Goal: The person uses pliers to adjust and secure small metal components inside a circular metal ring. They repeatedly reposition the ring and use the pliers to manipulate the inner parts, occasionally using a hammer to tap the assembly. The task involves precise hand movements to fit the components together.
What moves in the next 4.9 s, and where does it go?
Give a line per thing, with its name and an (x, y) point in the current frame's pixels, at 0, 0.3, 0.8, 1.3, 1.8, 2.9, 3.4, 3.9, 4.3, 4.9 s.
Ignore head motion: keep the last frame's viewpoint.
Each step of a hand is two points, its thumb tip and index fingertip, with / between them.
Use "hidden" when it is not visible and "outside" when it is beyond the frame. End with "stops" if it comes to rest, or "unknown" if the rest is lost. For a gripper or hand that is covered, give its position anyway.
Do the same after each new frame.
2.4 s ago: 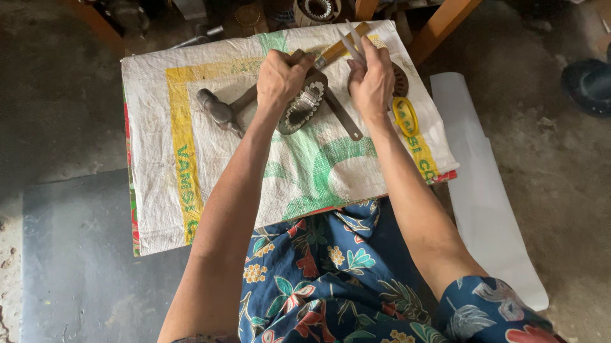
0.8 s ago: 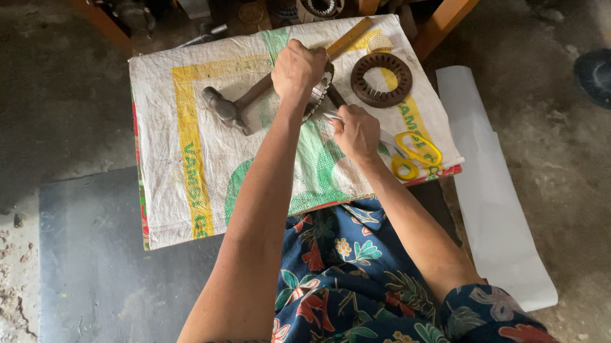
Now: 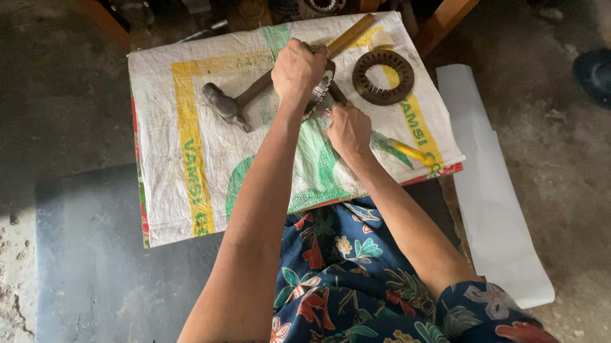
right hand: (338, 113)/(337, 115) (336, 115)/(337, 117) (330, 112)/(330, 111) (339, 113)/(343, 119) (344, 114)/(347, 119) (344, 112)/(345, 114) (344, 114)/(344, 113) (342, 108)/(338, 108) (341, 115)/(342, 106) (351, 116)/(341, 97)

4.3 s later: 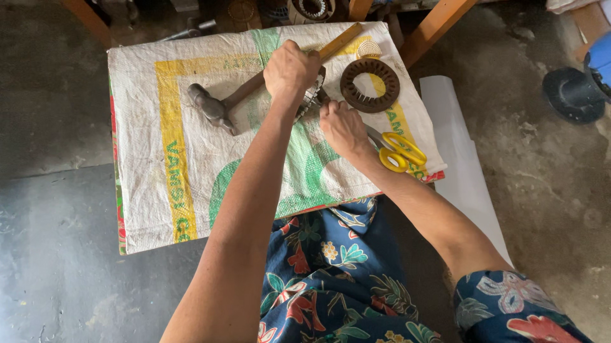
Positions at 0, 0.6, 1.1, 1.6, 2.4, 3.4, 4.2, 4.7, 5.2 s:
stator ring with white slot liners: (308, 91) (308, 87) (310, 86) (311, 84) (311, 83) (292, 102) (300, 92) (304, 94) (308, 92)
left hand: (312, 53)/(297, 65) (314, 50)/(298, 65) (312, 50)/(300, 61) (311, 50)/(302, 61) (313, 50)/(305, 54) (293, 67)/(273, 71) (317, 53)/(299, 61) (325, 53)/(298, 71) (328, 55)/(302, 60)
right hand: (334, 117)/(334, 109) (343, 119)/(334, 99) (347, 111)/(342, 107) (339, 102)/(333, 96) (339, 114)/(334, 100) (345, 106)/(350, 104) (339, 107)/(351, 99) (327, 111)/(332, 109) (315, 108)/(316, 111)

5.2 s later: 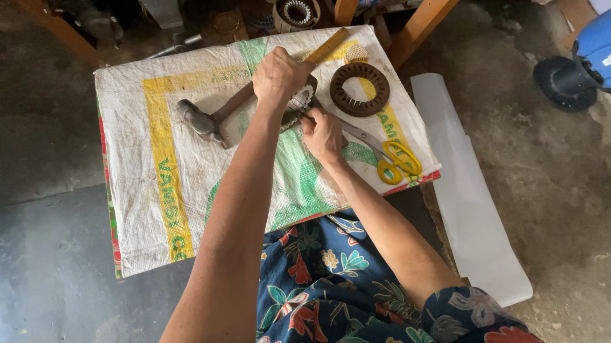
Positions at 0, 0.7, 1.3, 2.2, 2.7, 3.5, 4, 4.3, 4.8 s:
right hand: (305, 116)/(305, 119) (305, 114)/(303, 116) (301, 112)/(302, 116) (304, 118)/(305, 119) (302, 116)/(299, 115) (301, 116)/(299, 117) (301, 114)/(303, 117) (301, 113)/(302, 116) (346, 119)/(351, 109)

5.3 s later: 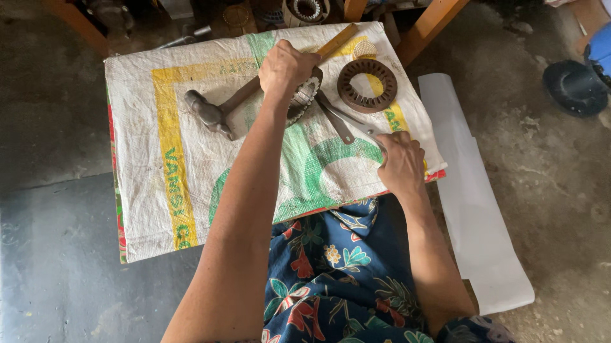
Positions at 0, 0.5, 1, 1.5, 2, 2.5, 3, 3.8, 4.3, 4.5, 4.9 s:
yellow-handled scissors: (372, 133) (371, 131) (372, 133) (368, 136) (362, 146) (356, 145) (355, 147) stops
left hand: (319, 58)/(293, 62) (314, 54)/(290, 58) (313, 53)/(289, 61) (314, 50)/(289, 61) (306, 48)/(283, 61) (309, 52)/(287, 64) (308, 54)/(286, 63) (309, 52)/(284, 61) (309, 51)/(284, 63) (308, 51)/(285, 64) (307, 53)/(276, 56)
right hand: (385, 156)/(380, 137) (357, 133)/(358, 114) (389, 162)/(376, 138) (388, 169)/(392, 145) (382, 177)/(381, 156) (372, 178)/(374, 158) (371, 174)/(372, 161) (365, 176)/(367, 163) (365, 176)/(366, 163) (364, 175)/(366, 163) (370, 175)/(370, 162)

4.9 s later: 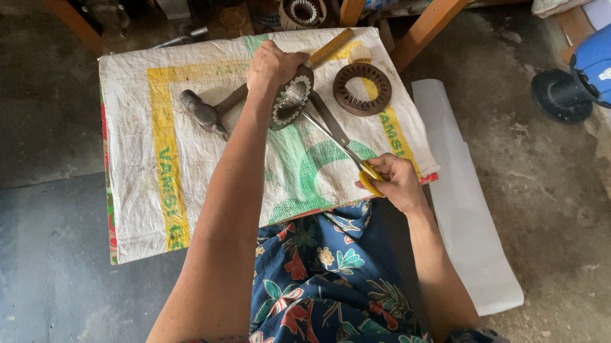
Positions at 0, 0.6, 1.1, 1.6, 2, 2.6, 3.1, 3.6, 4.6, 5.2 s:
stator ring with white slot liners: (290, 97) (284, 101) (279, 105) (279, 104) (281, 99) (282, 97) (286, 97) (288, 96) (286, 93) (282, 93)
yellow-handled scissors: (347, 150) (353, 146) (355, 142) (360, 139) (389, 136) (354, 116) (351, 122) stops
flat dark metal blade strip: (329, 119) (329, 119) (329, 119) (329, 119) (329, 119) (329, 119) (323, 107) (322, 119) (322, 113) (308, 110)
left hand: (306, 56)/(274, 58) (310, 64)/(287, 65) (306, 77)/(295, 70) (302, 74)/(293, 68) (296, 61)/(276, 66) (296, 58)/(269, 60) (299, 58)/(282, 69) (304, 58)/(274, 60) (296, 50)/(274, 61) (290, 51)/(274, 64)
right hand: (366, 178)/(366, 165) (386, 168)/(376, 159) (389, 161)/(379, 153) (391, 154)/(380, 146) (407, 159)/(402, 145) (356, 139)/(362, 117) (333, 128)/(333, 117) (325, 140)/(334, 130) (329, 122)/(329, 109) (314, 115)/(316, 113)

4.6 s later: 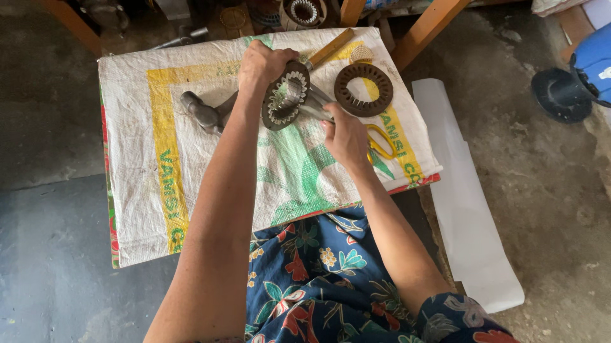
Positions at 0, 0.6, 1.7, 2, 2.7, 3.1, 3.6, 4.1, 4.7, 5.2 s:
stator ring with white slot liners: (285, 95) (282, 96) (281, 98) (282, 99) (282, 100) (289, 104) (293, 103) stops
flat dark metal blade strip: (322, 115) (308, 113) (313, 109) (313, 109) (304, 112) (307, 117) (308, 114) stops
left hand: (296, 53)/(273, 63) (290, 54)/(273, 67) (290, 56)/(277, 70) (290, 56)/(263, 62) (299, 61)/(283, 70) (312, 72)/(293, 77) (312, 69)/(284, 66) (314, 70)/(285, 65) stops
right hand: (329, 124)/(329, 111) (314, 117)/(316, 116) (313, 111)/(318, 111) (312, 110)/(318, 112) (305, 107)/(310, 113) (304, 113)/(313, 116) (317, 115)/(316, 115) (316, 117)/(315, 119) (310, 113)/(315, 116) (309, 115)/(315, 118)

